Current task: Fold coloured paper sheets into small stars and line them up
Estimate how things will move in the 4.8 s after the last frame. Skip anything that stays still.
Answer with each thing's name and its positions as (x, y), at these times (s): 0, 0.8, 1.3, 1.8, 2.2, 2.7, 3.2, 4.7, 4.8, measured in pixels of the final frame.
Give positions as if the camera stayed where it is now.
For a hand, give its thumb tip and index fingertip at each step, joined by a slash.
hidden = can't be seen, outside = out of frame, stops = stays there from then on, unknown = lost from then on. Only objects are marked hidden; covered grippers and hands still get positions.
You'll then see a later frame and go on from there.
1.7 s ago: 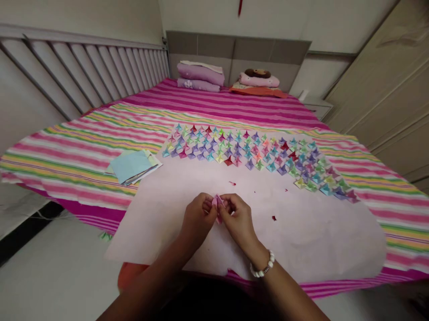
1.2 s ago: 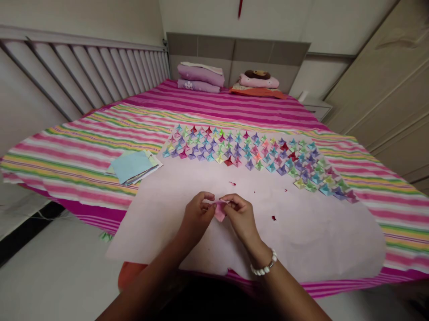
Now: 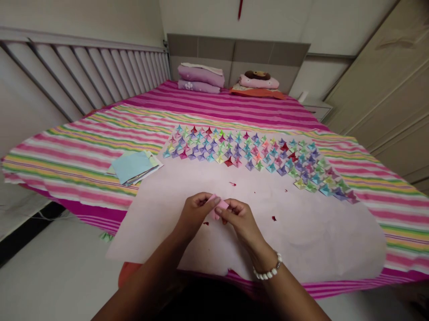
left hand: (221, 200)/(221, 203) (217, 202)/(210, 191) (216, 205)/(210, 196) (215, 207)/(212, 200) (215, 207)/(210, 205) (216, 210)/(216, 208) (213, 209)/(220, 205) (221, 207)/(214, 196) (223, 208)/(219, 201)
right hand: (215, 210)/(218, 212) (218, 206)/(219, 209) (221, 205)/(221, 193) (222, 207)/(222, 196) (222, 208)/(222, 203) (222, 209)/(220, 206) (226, 210)/(222, 207) (220, 206)/(223, 197) (220, 204)/(224, 196)

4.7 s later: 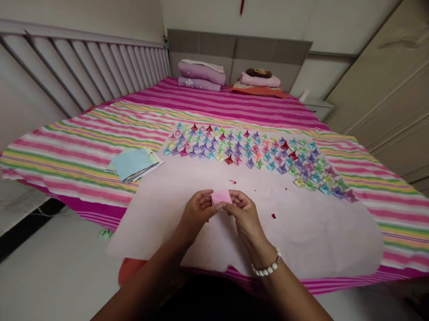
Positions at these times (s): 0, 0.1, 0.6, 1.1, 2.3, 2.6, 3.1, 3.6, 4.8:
pink folded paper star: (221, 198) (221, 198) (224, 211) (218, 208) (219, 207) (221, 209) (218, 210) (218, 210) (221, 206)
left hand: (222, 204)/(215, 194) (224, 205)/(220, 199) (219, 204)/(213, 200) (224, 210)/(225, 210) (217, 205)/(219, 201) (214, 208)/(221, 204) (219, 208)/(219, 203) (219, 208)/(220, 209) (216, 205)/(221, 204)
right hand: (220, 203)/(224, 194) (221, 201)/(225, 193) (227, 199)/(223, 191) (226, 207)/(226, 207) (222, 206)/(221, 201) (224, 207)/(224, 204) (226, 207)/(223, 205) (222, 208)/(224, 210) (226, 199)/(224, 209)

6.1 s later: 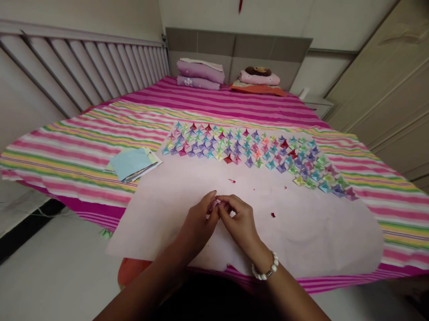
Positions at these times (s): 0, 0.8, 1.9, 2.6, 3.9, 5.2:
pink folded paper star: (217, 204) (225, 203) (218, 205) (217, 206) (220, 221) (238, 211)
left hand: (217, 207)/(218, 194) (215, 217)/(225, 207) (220, 202)/(218, 200) (218, 199)/(217, 209) (224, 208)/(217, 219) (235, 208)/(231, 218)
right hand: (220, 205)/(214, 200) (223, 208)/(220, 196) (213, 212)/(216, 205) (211, 209)/(211, 218) (219, 219)/(214, 230) (238, 215)/(239, 203)

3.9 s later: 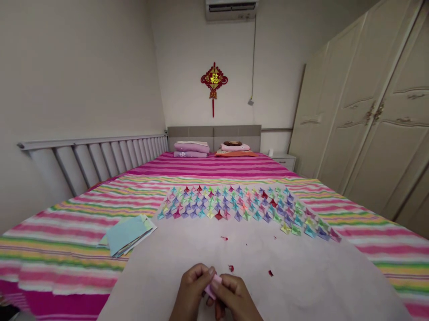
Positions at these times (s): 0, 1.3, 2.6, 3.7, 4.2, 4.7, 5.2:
pink folded paper star: (214, 284) (227, 265) (222, 272) (223, 279) (221, 280) (221, 273) (221, 274)
left hand: (215, 266)/(212, 284) (223, 262)/(222, 275) (224, 274)/(223, 271) (224, 271)/(224, 274) (226, 281)/(220, 275) (225, 274)/(216, 264) (218, 271)/(213, 264)
right hand: (211, 279)/(210, 300) (227, 269)/(228, 258) (225, 275)/(224, 264) (227, 277)/(227, 274) (225, 277)/(223, 274) (223, 276)/(226, 259) (225, 274)/(226, 253)

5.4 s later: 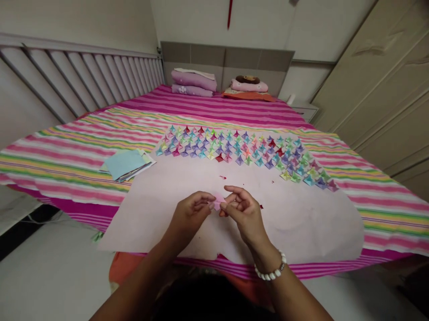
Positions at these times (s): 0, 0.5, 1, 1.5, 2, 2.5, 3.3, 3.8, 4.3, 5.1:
pink folded paper star: (219, 204) (216, 203) (214, 205) (213, 205) (213, 203) (213, 199) (211, 183) (215, 175) stops
left hand: (216, 205)/(214, 202) (218, 209)/(216, 199) (216, 207)/(216, 204) (214, 206)/(213, 207) (214, 204)/(213, 207) (212, 195)/(213, 201) (210, 180)/(205, 188) (208, 174)/(207, 174) (210, 176)/(213, 176) (211, 175)/(213, 176)
right hand: (221, 203)/(225, 189) (219, 207)/(225, 191) (216, 206)/(223, 193) (216, 206)/(211, 203) (216, 201)/(216, 205) (216, 194)/(218, 198) (215, 179)/(213, 178) (218, 171)/(217, 173) (219, 173)/(217, 174) (219, 176)/(216, 176)

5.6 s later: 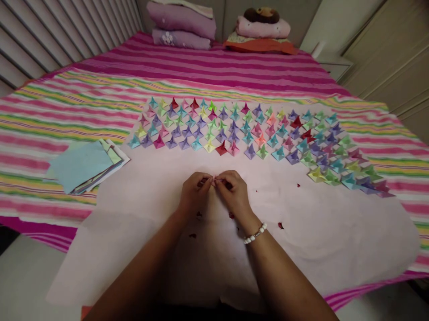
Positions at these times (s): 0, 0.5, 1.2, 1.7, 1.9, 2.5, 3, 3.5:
pink folded paper star: (214, 180) (216, 179) (218, 181) (218, 180) (218, 182) (220, 182) (221, 182) (305, 172)
left hand: (212, 179)/(214, 180) (211, 180)/(215, 179) (210, 182)/(215, 180) (212, 179)/(214, 181) (212, 181)/(215, 180) (212, 183)/(219, 179) (213, 180)/(218, 178) (207, 197)/(209, 193)
right hand: (219, 180)/(215, 181) (220, 180)/(218, 182) (227, 183)/(223, 184) (222, 179)/(225, 185) (225, 183)/(224, 183) (228, 186)/(220, 182) (229, 189)/(220, 187) (306, 182)/(298, 178)

